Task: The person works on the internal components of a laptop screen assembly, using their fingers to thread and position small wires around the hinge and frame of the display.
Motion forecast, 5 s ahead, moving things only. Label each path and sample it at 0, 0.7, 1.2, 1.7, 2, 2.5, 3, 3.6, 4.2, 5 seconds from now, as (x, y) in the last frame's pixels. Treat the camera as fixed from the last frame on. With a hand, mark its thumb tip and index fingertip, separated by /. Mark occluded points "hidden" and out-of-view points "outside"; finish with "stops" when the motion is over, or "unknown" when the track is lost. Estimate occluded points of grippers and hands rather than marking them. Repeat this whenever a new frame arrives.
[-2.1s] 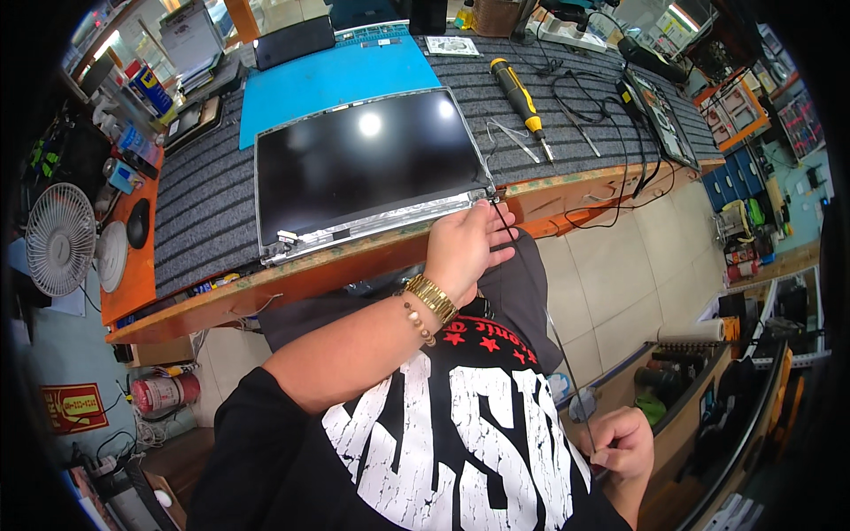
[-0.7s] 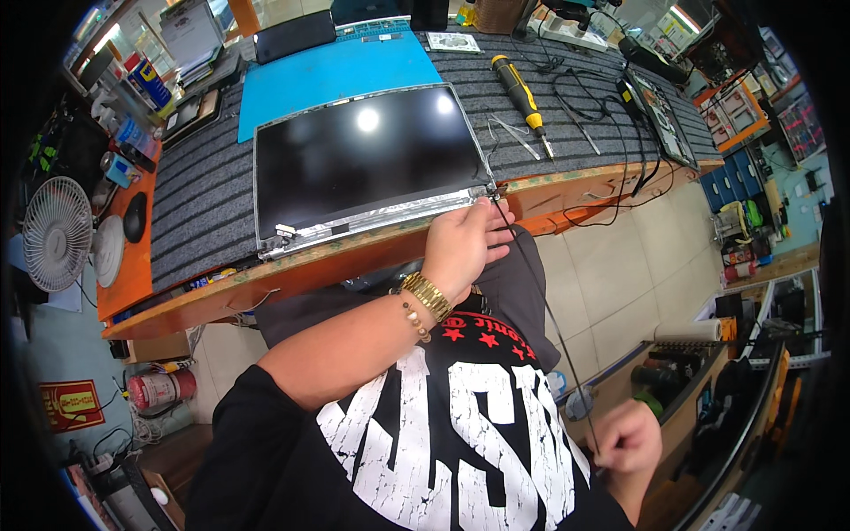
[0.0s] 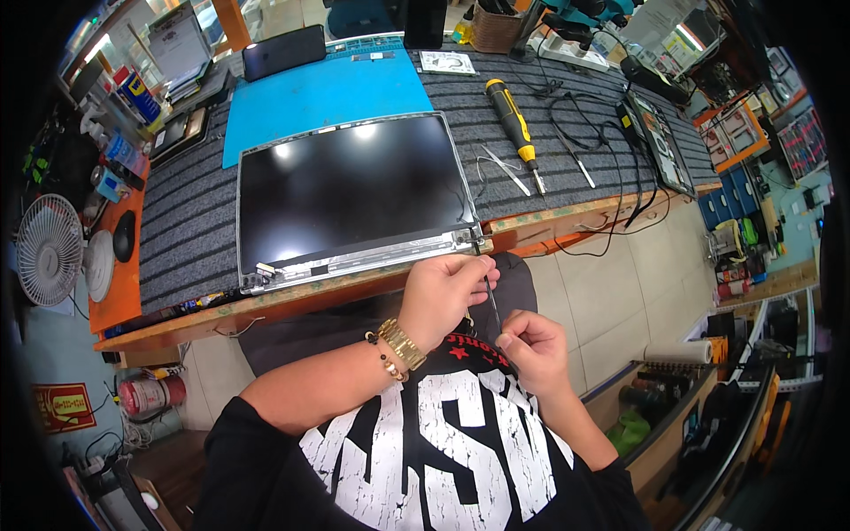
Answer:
thin black adhesive strip: (493, 303) (485, 276) (482, 270) (482, 273) (477, 258) (490, 277) (515, 291) (536, 307) (542, 312) (549, 312)
left hand: (486, 260)/(494, 267) (488, 290)/(489, 297) (487, 291)/(486, 295) (487, 298)/(485, 301) (470, 319)/(458, 306) (461, 252)/(461, 241) (471, 238)/(468, 232) (475, 230)/(471, 223) (474, 222)/(471, 216) unknown
right hand: (500, 340)/(506, 348) (493, 309)/(494, 315) (493, 253)/(484, 264) (484, 254)/(482, 263) (483, 254)/(484, 267) (502, 297)/(501, 301) (542, 350)/(546, 356) (575, 391)/(581, 394) (588, 420)/(592, 423) (601, 448)/(609, 448)

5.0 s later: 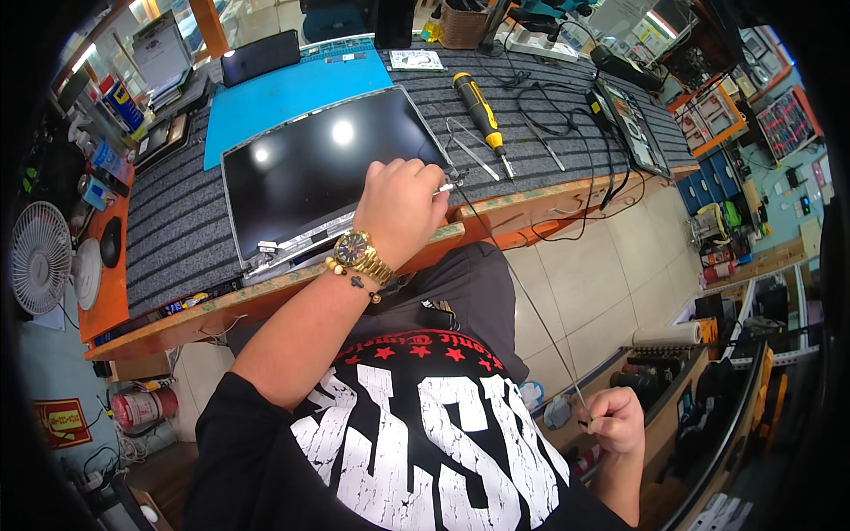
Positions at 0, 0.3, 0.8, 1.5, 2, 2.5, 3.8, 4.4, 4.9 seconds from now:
thin black adhesive strip: (526, 295) (530, 299) (533, 304) (535, 306) (507, 294) (484, 285) (468, 267) (466, 249) (464, 250)
laptop screen assembly: (335, 176) (334, 174) (335, 175) (337, 176) (348, 181) stops
right hand: (591, 428)/(600, 427) (601, 435)/(604, 436) (609, 448)/(612, 449) (608, 455)/(617, 453) (547, 382)/(553, 389) (503, 332)/(504, 341) (478, 288)/(466, 282) (479, 240)/(466, 244) (468, 236)/(463, 244)

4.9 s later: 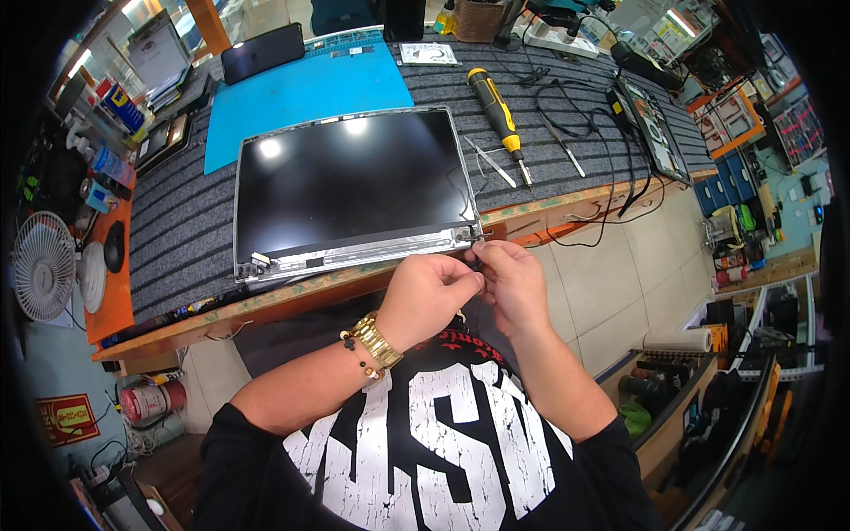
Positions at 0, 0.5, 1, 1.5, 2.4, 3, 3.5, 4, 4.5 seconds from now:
thin black adhesive strip: (475, 263) (476, 260) (481, 263) (505, 277) (524, 301) (530, 314) (530, 319) stops
left hand: (475, 282)/(476, 286) (474, 272)/(473, 284) (466, 251)/(478, 256) (474, 226)/(501, 235) (480, 227)/(504, 235) (484, 224)/(507, 234) (485, 223)/(508, 233) (485, 222)/(508, 233) (505, 233)/(515, 240)
right hand: (480, 248)/(474, 256) (482, 252)/(484, 263) (490, 271)/(490, 280) (521, 315)/(522, 318) (551, 376)/(557, 381) (558, 405)/(565, 409) (559, 431)/(566, 433) (563, 441)/(567, 442) (559, 417)/(566, 422)

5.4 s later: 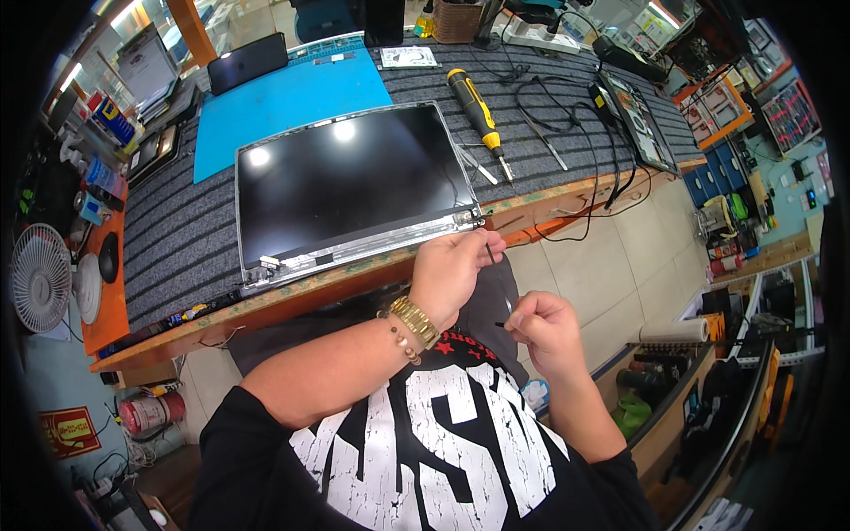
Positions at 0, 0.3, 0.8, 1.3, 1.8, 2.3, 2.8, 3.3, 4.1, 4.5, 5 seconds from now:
thin black adhesive strip: (499, 276) (491, 263) (487, 259) (487, 254) (483, 242) (486, 254) (489, 245) (498, 273) (507, 284) (511, 292) (505, 282)
left hand: (484, 230)/(499, 239) (482, 233)/(500, 240) (484, 236)/(499, 246) (485, 239)/(500, 248) (486, 245)/(492, 269) (474, 240)/(491, 259) (465, 226)/(498, 239) (466, 224)/(496, 236) (468, 222)/(500, 235) (466, 219)/(498, 231) (487, 237)/(504, 245)
right hand: (516, 321)/(520, 326) (499, 286)/(496, 291) (495, 275)/(488, 272) (516, 233)/(498, 234) (489, 225)/(487, 239) (492, 231)/(497, 240) (497, 242)/(499, 250) (509, 286)/(509, 289) (526, 327)/(529, 329) (531, 346)/(537, 350) (519, 313)/(519, 317)

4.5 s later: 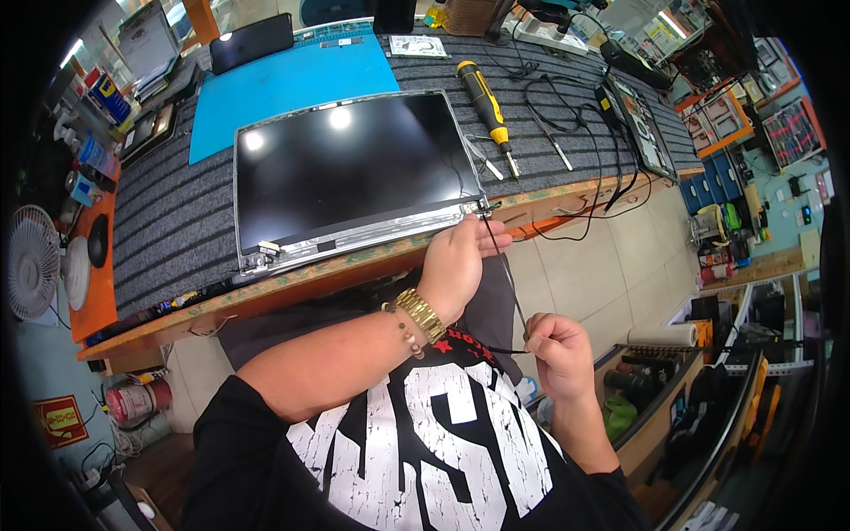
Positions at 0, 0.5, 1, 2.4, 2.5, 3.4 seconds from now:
thin black adhesive strip: (513, 289) (507, 280) (496, 259) (487, 217) (492, 190) hidden
left hand: (472, 213)/(502, 228) (491, 232)/(506, 241) (493, 241)/(512, 251) (474, 241)/(487, 237) (471, 230)/(490, 195) (203, 252)/(195, 235)
right hand: (531, 345)/(537, 349) (520, 311)/(519, 315) (512, 268)/(502, 266) (507, 219)/(508, 213) (518, 189)/(524, 187) unknown

